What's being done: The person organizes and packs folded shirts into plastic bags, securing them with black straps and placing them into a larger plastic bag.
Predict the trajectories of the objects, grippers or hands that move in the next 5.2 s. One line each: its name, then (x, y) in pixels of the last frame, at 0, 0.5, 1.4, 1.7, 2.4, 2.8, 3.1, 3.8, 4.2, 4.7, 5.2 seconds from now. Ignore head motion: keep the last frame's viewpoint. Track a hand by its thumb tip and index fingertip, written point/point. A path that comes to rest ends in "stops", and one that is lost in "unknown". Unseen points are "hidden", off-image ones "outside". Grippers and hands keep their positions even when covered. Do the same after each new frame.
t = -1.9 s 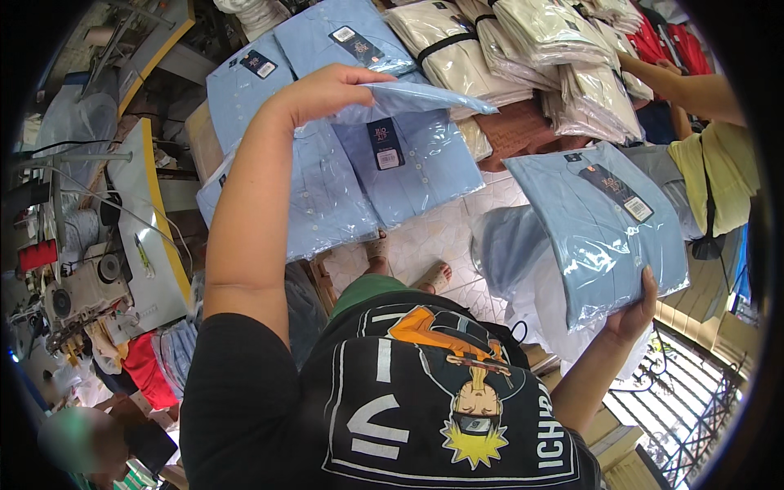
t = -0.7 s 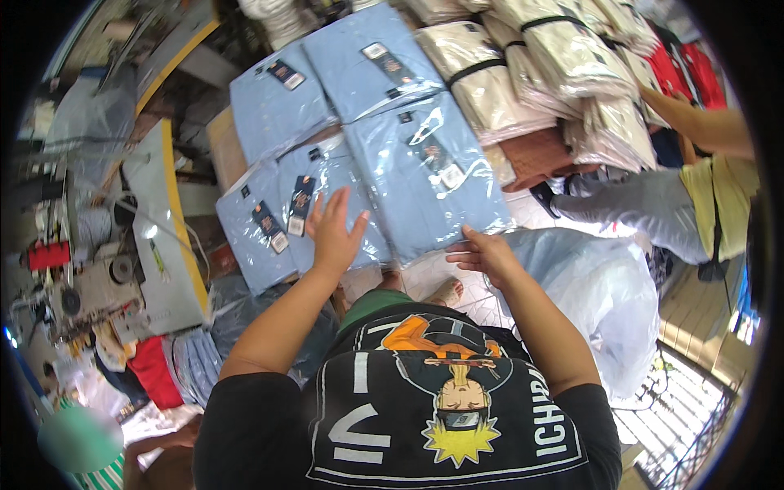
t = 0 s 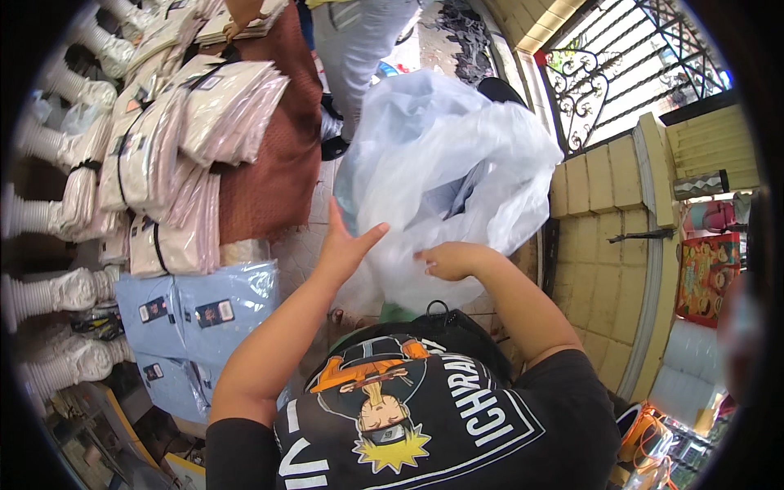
light blue shirt in clear wrapper: (453, 196) (447, 203) (404, 183) (298, 212) (150, 327) (237, 322) (227, 323) stops
large translucent white plastic bag: (443, 184) (462, 176) (353, 264) (353, 264) (353, 264) (353, 264) (353, 264) (353, 264) (353, 264) (445, 192) (490, 100)
left hand: (378, 230)/(347, 203) (382, 201)/(367, 182) (267, 233)/(312, 181) (215, 310)/(225, 225) (157, 398)/(143, 381) (229, 353)/(223, 349) (208, 365)/(195, 366) outside unknown
right hand: (432, 256)/(427, 244) (459, 184)/(459, 183) (647, 138)/(606, 90) (574, 69)/(504, 36) (215, 231)/(200, 185) (262, 292)/(261, 279) (252, 289)/(246, 262) (292, 263)/(287, 241) (285, 272)/(276, 252) (479, 179)/(481, 173) (459, 130)/(460, 118)

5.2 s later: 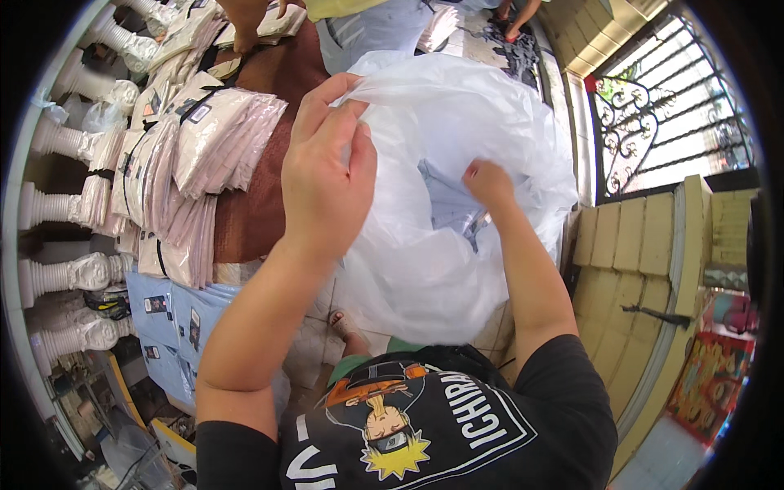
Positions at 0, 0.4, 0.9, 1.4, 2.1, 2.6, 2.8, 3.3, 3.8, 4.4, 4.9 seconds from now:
light blue shirt in clear wrapper: (453, 206) (445, 208) (475, 190) (163, 303) (202, 334) (269, 295) (294, 295) (201, 323) (197, 335) (194, 345) (223, 333)
large translucent white plastic bag: (447, 196) (435, 178) (395, 228) stops
left hand: (357, 132)/(365, 107) (326, 145)/(323, 113) (342, 245)/(270, 190) (144, 384)/(125, 362) (175, 412)/(158, 390) (215, 365)/(207, 343) (252, 360)/(243, 341) (188, 371)/(180, 358) (192, 377)/(184, 367) (198, 382)/(187, 373) (228, 364)/(219, 367)
right hand: (468, 175)/(473, 160) (443, 167)/(448, 152) (496, 187)/(468, 160) (158, 401)/(120, 364) (178, 355)/(166, 321) (222, 306)/(219, 273) (242, 307)/(239, 281) (171, 338)/(161, 308) (172, 338)/(159, 309) (177, 331)/(161, 303) (214, 314)/(199, 290)

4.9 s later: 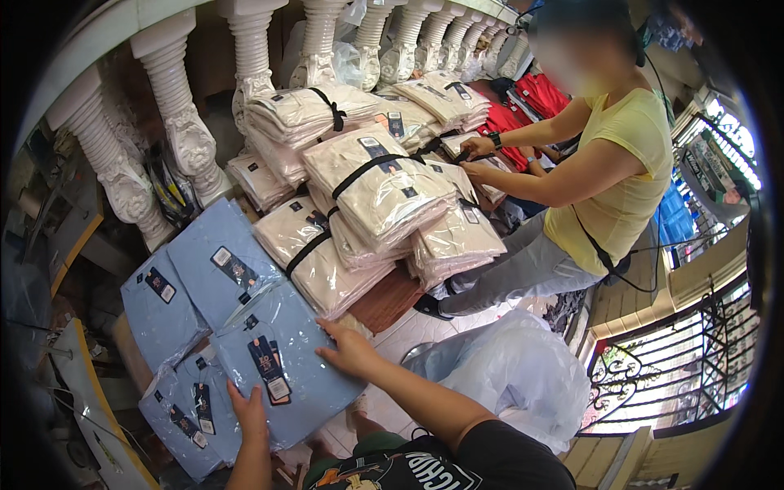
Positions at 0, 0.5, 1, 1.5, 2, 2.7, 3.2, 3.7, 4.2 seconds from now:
left hand: (257, 388)/(231, 376) (253, 388)/(228, 376) (256, 388)/(232, 375) (260, 378)/(228, 368) (271, 376)/(230, 359) (271, 375)/(230, 358) (363, 400)/(361, 366) (417, 426)/(430, 403) (424, 447)/(436, 442)
right hand: (320, 351)/(319, 317) (323, 353)/(319, 319) (324, 349)/(322, 317) (348, 355)/(343, 323) (681, 362)/(752, 258) (699, 299)/(737, 239) (464, 400)/(457, 374) (470, 452)/(471, 424) (465, 447)/(476, 435)

